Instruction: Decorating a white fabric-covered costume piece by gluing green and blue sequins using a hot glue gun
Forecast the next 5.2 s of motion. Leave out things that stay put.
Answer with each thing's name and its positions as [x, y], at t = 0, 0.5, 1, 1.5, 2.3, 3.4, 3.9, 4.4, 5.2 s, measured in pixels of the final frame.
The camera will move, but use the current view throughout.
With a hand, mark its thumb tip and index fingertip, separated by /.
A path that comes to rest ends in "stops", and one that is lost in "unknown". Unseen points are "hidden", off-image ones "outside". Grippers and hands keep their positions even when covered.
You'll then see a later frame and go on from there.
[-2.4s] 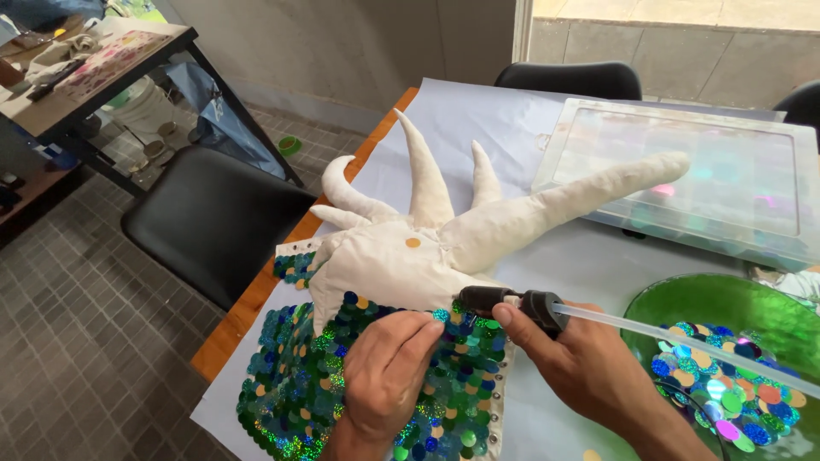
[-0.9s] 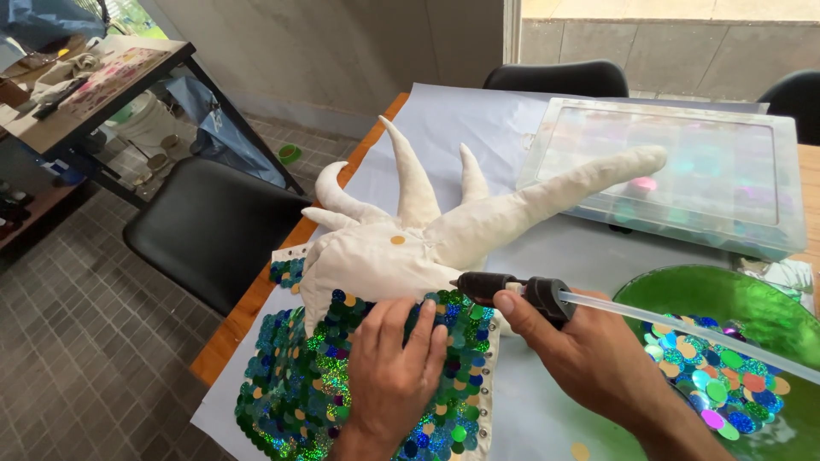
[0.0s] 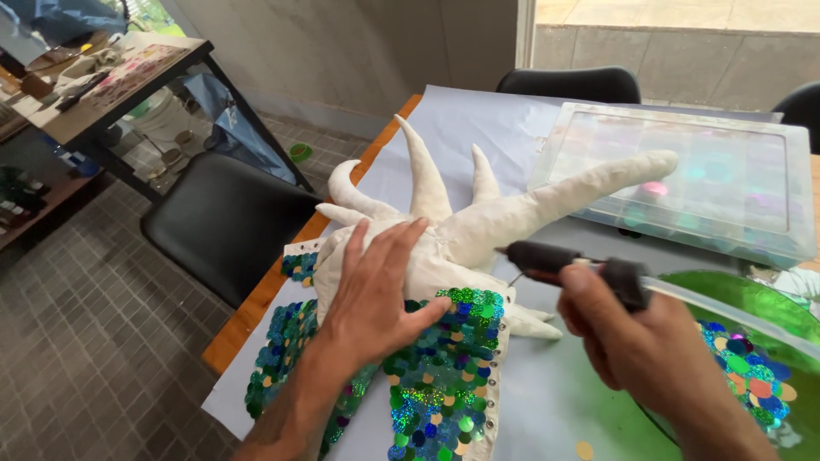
black hot glue gun: [583, 273] [627, 268] [664, 279] [714, 294] [677, 292] [656, 280] [657, 285] [642, 286] [637, 298]
left hand: [446, 303]/[427, 225] [442, 291]/[428, 218] [456, 304]/[426, 222] outside/[594, 447] [425, 414]/[398, 381] outside/[427, 399] outside/[420, 384] outside/[459, 447] outside
right hand: [572, 273]/[577, 339] [627, 260]/[602, 306] [662, 272]/[623, 319] [717, 285]/[657, 294] [686, 285]/[632, 276] [668, 283]/[620, 287] [671, 288]/[629, 317] [651, 291]/[605, 282] [635, 295]/[610, 335]

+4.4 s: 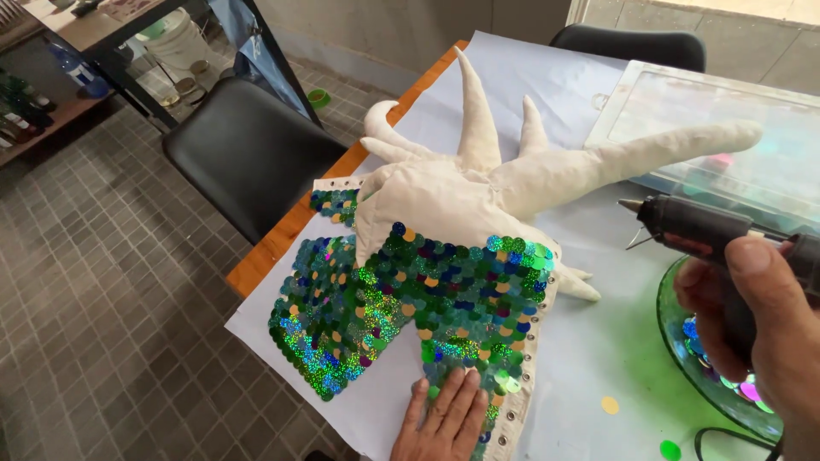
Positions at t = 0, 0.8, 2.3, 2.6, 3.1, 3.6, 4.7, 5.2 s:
black hot glue gun: [728, 241] [717, 254] [581, 275] [565, 273] [551, 256] [545, 252] [570, 251] [576, 255]
green sequin: hidden hidden [497, 306] [494, 289] [478, 252] [477, 250] [478, 243] [483, 242]
left hand: [486, 424]/[485, 388] [488, 418]/[462, 430] [497, 309]/[500, 321] [489, 294]/[496, 302] [478, 258]/[478, 261] [474, 256]/[475, 260] [473, 252]/[473, 253] [481, 248]/[481, 262]
right hand: [744, 243]/[680, 236] [719, 249]/[675, 291] [513, 290]/[529, 289] [517, 287]/[526, 310] [550, 251]/[550, 298] [540, 247]/[547, 299] [567, 246]/[557, 301] [572, 251]/[563, 308]

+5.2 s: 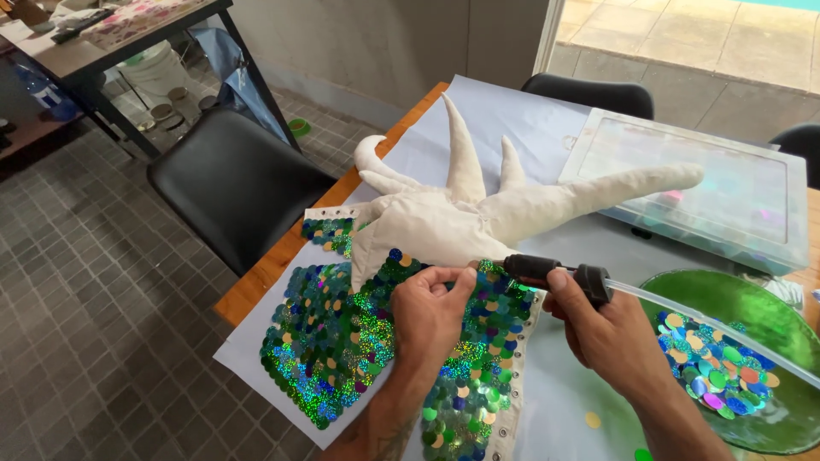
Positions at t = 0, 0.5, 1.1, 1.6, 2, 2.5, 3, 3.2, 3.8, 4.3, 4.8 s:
black hot glue gun: [557, 275] [567, 279] [622, 271] [667, 272] [764, 278] outside outside outside [770, 276] [553, 292] [519, 278]
gold sequin: [593, 420] [593, 420] [593, 420] [593, 420] [593, 420] [592, 420] [591, 419] [594, 417] [528, 356] [464, 297] [459, 276]
left hand: [472, 271]/[471, 284] [472, 265]/[459, 290] [468, 253]/[448, 200] [474, 261]/[464, 195] [597, 384]/[570, 392] [650, 456]/[648, 447] [592, 422]/[602, 411] [595, 417]/[598, 416] [584, 441]/[585, 442] [468, 302]/[461, 299] [459, 281]/[456, 276]
right hand: [554, 272]/[548, 325] [567, 275]/[551, 323] [621, 274]/[580, 266] [667, 276]/[623, 264] [779, 275]/[718, 268] outside/[816, 263] outside/[807, 263] outside [764, 275]/[718, 271] [552, 296]/[552, 333] [511, 281]/[546, 317]

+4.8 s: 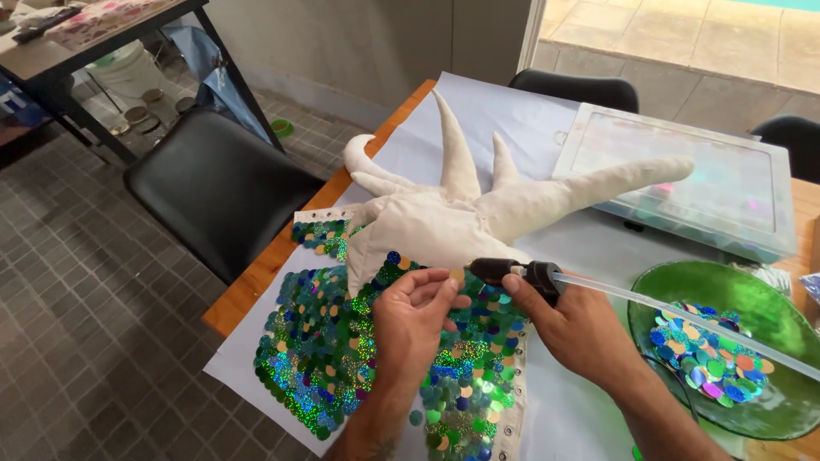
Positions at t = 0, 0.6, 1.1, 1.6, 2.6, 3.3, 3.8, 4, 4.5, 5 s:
black hot glue gun: [518, 275] [515, 271] [543, 273] [563, 276] [632, 275] [700, 273] outside outside outside outside
left hand: [457, 281]/[453, 276] [454, 274]/[452, 277] [459, 270]/[457, 273] [461, 265]/[453, 282] [455, 263]/[446, 192] [451, 256]/[447, 189] [457, 261]/[450, 190] [459, 268]/[455, 189] [641, 331]/[640, 335] [664, 332]/[664, 331]
right hand: [510, 279]/[545, 314] [508, 276]/[544, 310] [539, 272]/[539, 313] [563, 272]/[552, 320] [646, 284]/[593, 266] [719, 285]/[664, 269] outside/[802, 260] outside outside outside/[789, 276]

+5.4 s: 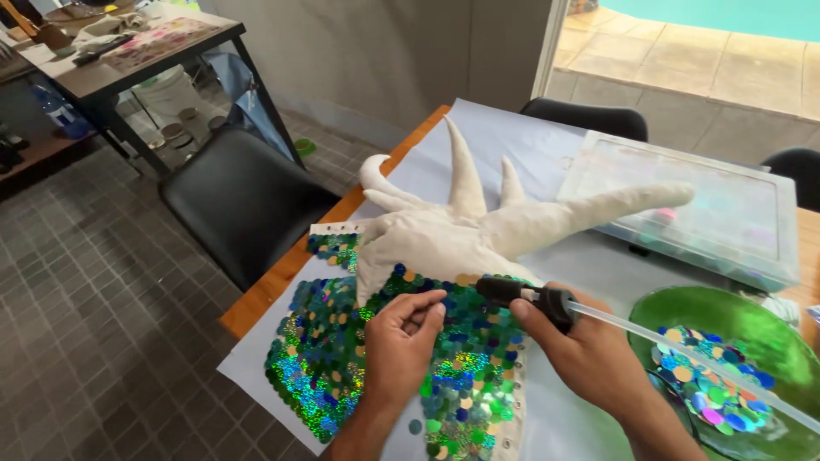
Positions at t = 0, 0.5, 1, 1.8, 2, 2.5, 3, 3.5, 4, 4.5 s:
black hot glue gun: [528, 300] [501, 288] [647, 291] outside outside [783, 324] [633, 334] [502, 288] stops
dark blue sequin: [445, 292] [443, 286] [542, 353] [569, 361] [576, 363] [594, 369] [568, 415] stops
teal green sequin: hidden hidden hidden hidden hidden [609, 384] [519, 352] [437, 289] [440, 286] [433, 290]
left hand: [444, 307]/[447, 292] [437, 289]/[418, 296] [538, 356]/[537, 350] [670, 367]/[661, 363] [672, 353]/[675, 365] [611, 383]/[610, 387] [539, 394]/[532, 389] [438, 295]/[440, 289] [438, 291]/[437, 288] [431, 297]/[434, 293]
right hand: [517, 301]/[544, 333] [491, 293]/[527, 325] [648, 291]/[611, 315] outside outside [791, 326]/[745, 344] [632, 337]/[609, 362] [493, 292]/[529, 325] [483, 290]/[517, 319] [485, 289]/[514, 317]

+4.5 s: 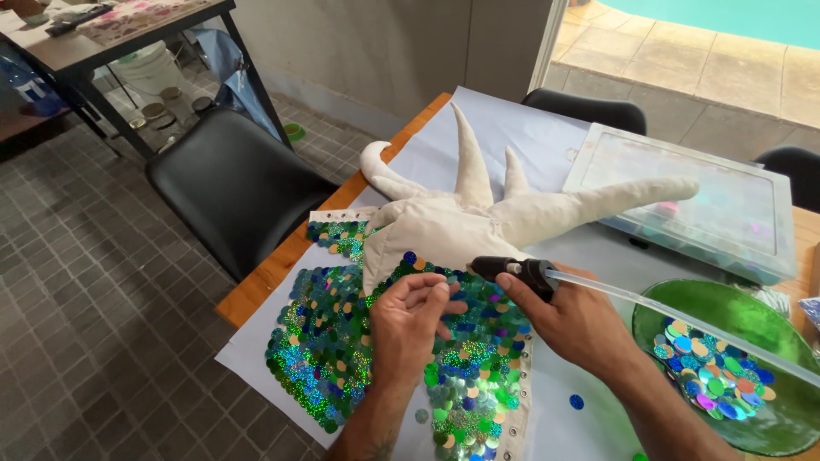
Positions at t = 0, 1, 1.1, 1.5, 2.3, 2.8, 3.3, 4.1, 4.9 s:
black hot glue gun: [515, 273] [537, 282] [539, 282] [558, 283] [724, 289] [818, 298] outside outside outside
teal green sequin: [447, 278] [459, 269] [457, 270] [461, 267] hidden hidden hidden hidden hidden
left hand: [446, 285]/[448, 281] [458, 272]/[455, 275] [458, 271]/[455, 273] [456, 267]/[454, 269] [462, 267]/[463, 196] [505, 294]/[505, 233] [657, 344]/[681, 358] [707, 372]/[720, 356] [670, 331]/[681, 334]
right hand: [502, 277]/[529, 306] [525, 286]/[550, 320] [529, 284]/[555, 318] [549, 285]/[571, 320] [720, 301]/[711, 278] outside/[791, 294] outside outside outside

